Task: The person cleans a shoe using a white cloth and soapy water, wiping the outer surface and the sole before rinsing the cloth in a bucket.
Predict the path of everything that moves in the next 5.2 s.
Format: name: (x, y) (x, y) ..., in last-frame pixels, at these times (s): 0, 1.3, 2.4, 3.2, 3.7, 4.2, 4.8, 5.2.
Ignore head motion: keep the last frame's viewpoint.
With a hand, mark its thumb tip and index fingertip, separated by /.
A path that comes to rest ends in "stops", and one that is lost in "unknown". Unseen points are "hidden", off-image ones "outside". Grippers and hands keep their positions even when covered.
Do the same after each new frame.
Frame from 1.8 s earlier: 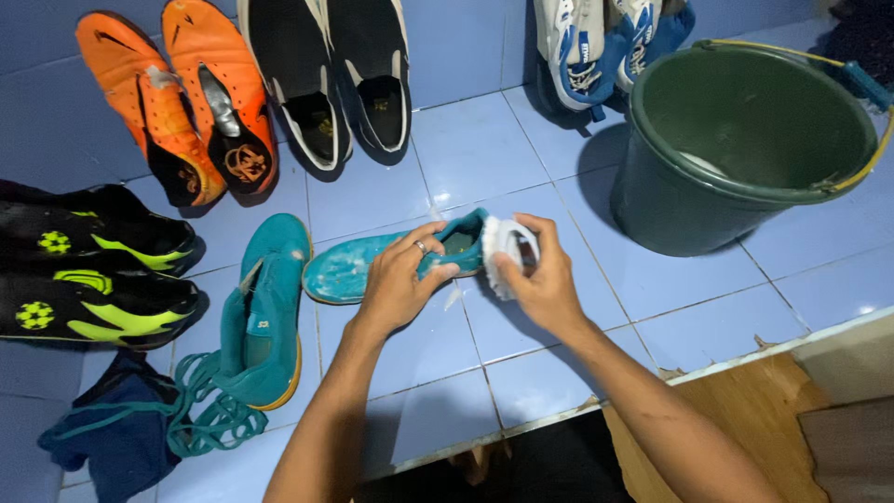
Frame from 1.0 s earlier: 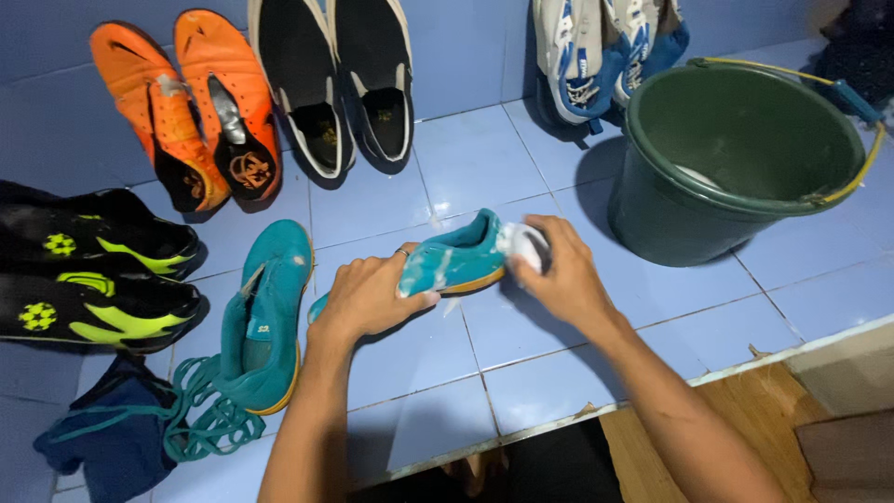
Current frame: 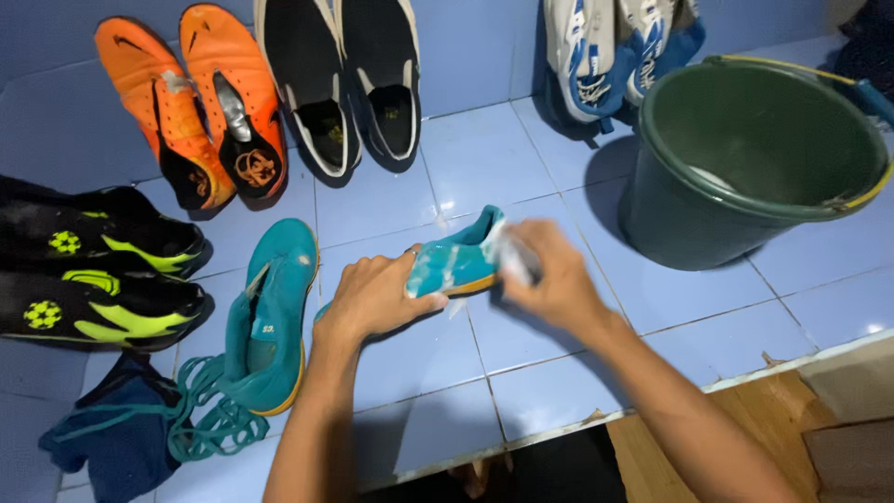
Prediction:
teal futsal shoe: (423, 271) (423, 272) (426, 276) (430, 276) (433, 279) (449, 284) stops
white scrub brush: (511, 256) (536, 244) (498, 253) (486, 258) (465, 282) (479, 299) (474, 272) (474, 270)
left hand: (437, 302)/(420, 250) (439, 301)/(420, 250) (438, 314)/(429, 246) (433, 310)/(427, 253) (443, 319)/(436, 254) (462, 324)/(446, 244) (466, 338)/(452, 248) (464, 339)/(452, 249)
right hand: (501, 273)/(506, 231) (531, 236)/(539, 208) (491, 279)/(494, 232) (476, 281)/(476, 230) (458, 301)/(450, 259) (470, 321)/(458, 287) (476, 292)/(465, 252) (477, 305)/(460, 265)

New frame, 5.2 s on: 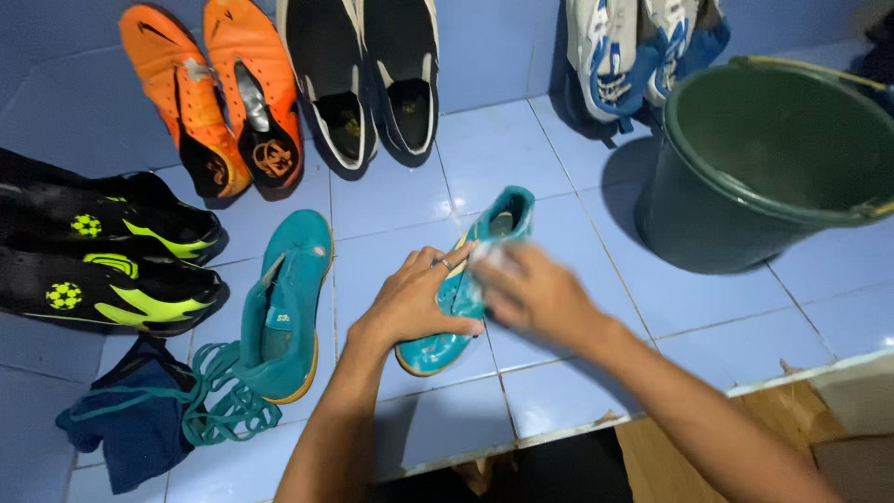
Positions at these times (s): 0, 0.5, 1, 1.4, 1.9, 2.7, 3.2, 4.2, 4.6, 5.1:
white scrub brush: (490, 268) (507, 258) (507, 256) (498, 294) (518, 260) (525, 256) (501, 263) (486, 304) (509, 252) (503, 261)
right hand: (491, 303)/(476, 262) (501, 279)/(496, 237) (503, 276)/(490, 234) (493, 320)/(482, 281) (506, 277)/(509, 235) (517, 273)/(515, 231) (495, 285)/(495, 240) (480, 327)/(461, 280) (506, 275)/(498, 231) (500, 286)/(492, 243)

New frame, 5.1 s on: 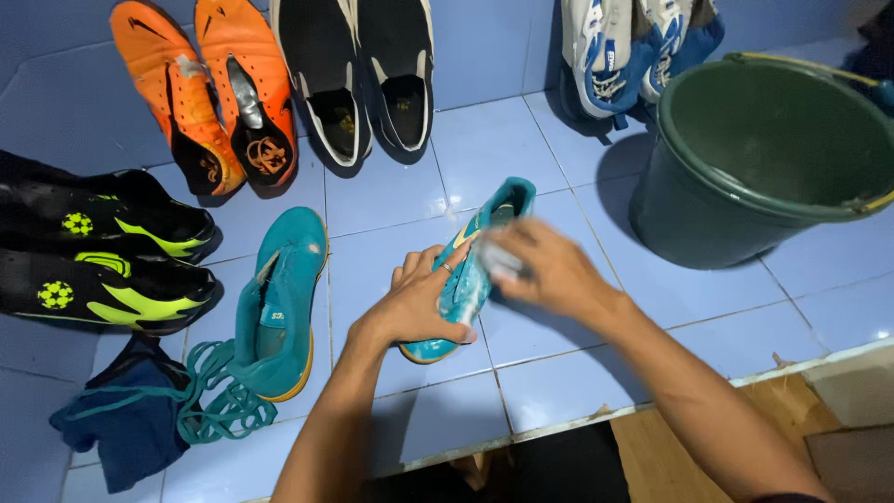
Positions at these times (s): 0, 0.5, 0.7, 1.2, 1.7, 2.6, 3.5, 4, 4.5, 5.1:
teal futsal shoe: (467, 271) (474, 260) (470, 254) (470, 253) (466, 242) (463, 243) (461, 248) (461, 243) (460, 245) (463, 251)
white scrub brush: (499, 257) (498, 292) (511, 257) (531, 227) (508, 264) (493, 276) (498, 253) (500, 271) (503, 251) (514, 236)
left hand: (470, 344)/(466, 240) (458, 355)/(459, 251) (458, 335)/(456, 236) (455, 321)/(456, 233) (451, 307)/(442, 231) (456, 306)/(442, 235) (459, 310)/(450, 232) (454, 306)/(441, 236) (456, 308)/(441, 238) (456, 317)/(447, 238)
right hand: (496, 282)/(488, 239) (495, 313)/(481, 272) (501, 280)/(500, 230) (520, 245)/(533, 204) (497, 285)/(504, 238) (477, 301)/(475, 252) (486, 276)/(483, 231) (485, 293)/(479, 246) (489, 271)/(486, 223) (500, 257)/(499, 205)

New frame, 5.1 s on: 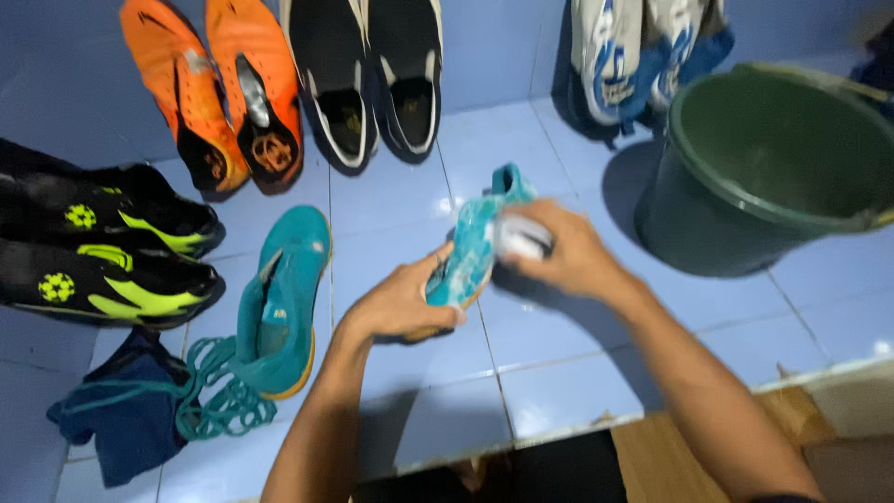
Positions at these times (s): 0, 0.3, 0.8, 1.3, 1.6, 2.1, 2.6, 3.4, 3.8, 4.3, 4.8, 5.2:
white scrub brush: (521, 238) (520, 225) (520, 226) (503, 227) (491, 237) (510, 233) (543, 208) (549, 192) (534, 204) (525, 206) (507, 208) (513, 247)
right hand: (507, 258)/(506, 206) (505, 245)/(503, 195) (504, 244)/(498, 199) (490, 247)/(478, 199) (480, 250)/(464, 209) (496, 255)/(484, 206) (526, 226)/(530, 181) (533, 203)/(533, 159) (524, 218)/(512, 173) (513, 227)/(506, 181) (496, 224)/(489, 180) (502, 267)/(487, 222)

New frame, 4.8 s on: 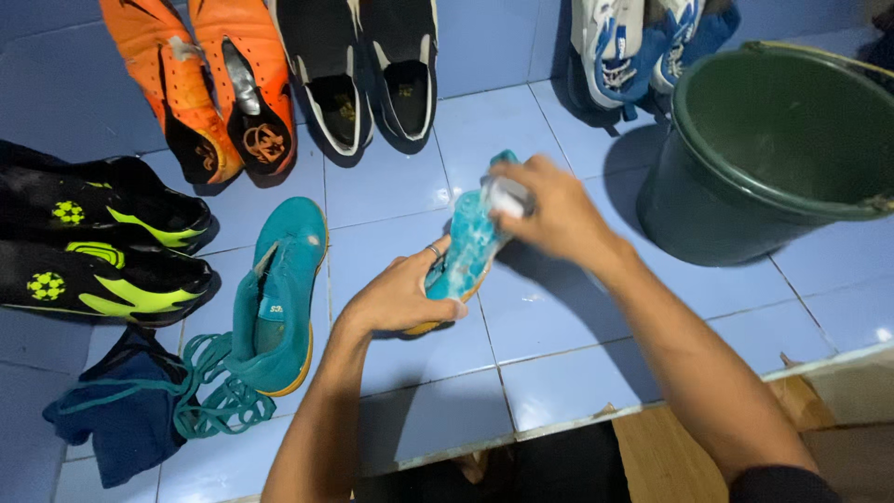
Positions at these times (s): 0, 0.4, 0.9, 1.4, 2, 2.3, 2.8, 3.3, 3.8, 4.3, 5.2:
teal futsal shoe: (469, 245) (468, 245) (470, 241) (468, 235) (497, 241) (492, 245) stops
white scrub brush: (507, 200) (514, 240) (537, 217) (514, 230) (516, 274) (493, 297) (488, 298) (502, 291) (516, 294) (524, 310) (518, 337)
left hand: (463, 316)/(453, 237) (462, 314)/(454, 234) (457, 306)/(445, 233) (464, 301)/(444, 232) (471, 345)/(478, 231) (453, 357)/(467, 237) (442, 348)/(458, 246) (442, 346)/(454, 262) (451, 343)/(459, 268) stops
right hand: (496, 217)/(488, 172) (501, 261)/(486, 214) (521, 239)/(524, 189) (502, 255)/(496, 203) (507, 295)/(495, 254) (490, 323)/(471, 279) (488, 319)/(477, 266) (497, 317)/(486, 268) (510, 315)/(500, 271) (516, 332)/(506, 288) (513, 359)/(498, 319)

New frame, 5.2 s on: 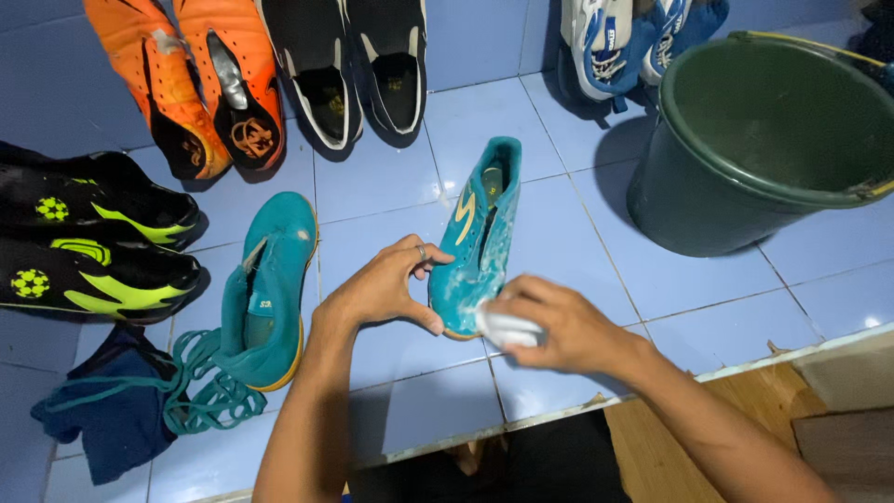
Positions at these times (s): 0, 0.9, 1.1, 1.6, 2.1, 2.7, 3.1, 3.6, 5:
white scrub brush: (507, 327) (502, 291) (501, 317) (523, 330) (524, 337) (518, 326) (491, 307) (500, 320) (494, 335)
left hand: (440, 336)/(447, 263) (456, 331)/(456, 280) (457, 328)/(456, 280) stops
right hand: (502, 349)/(487, 310) (512, 316)/(485, 278) (512, 342)/(473, 306) (529, 358)/(493, 327) (532, 361)/(496, 330) (528, 353)/(495, 317) (497, 328)/(470, 295) (513, 346)/(473, 308) (508, 359)/(468, 328)

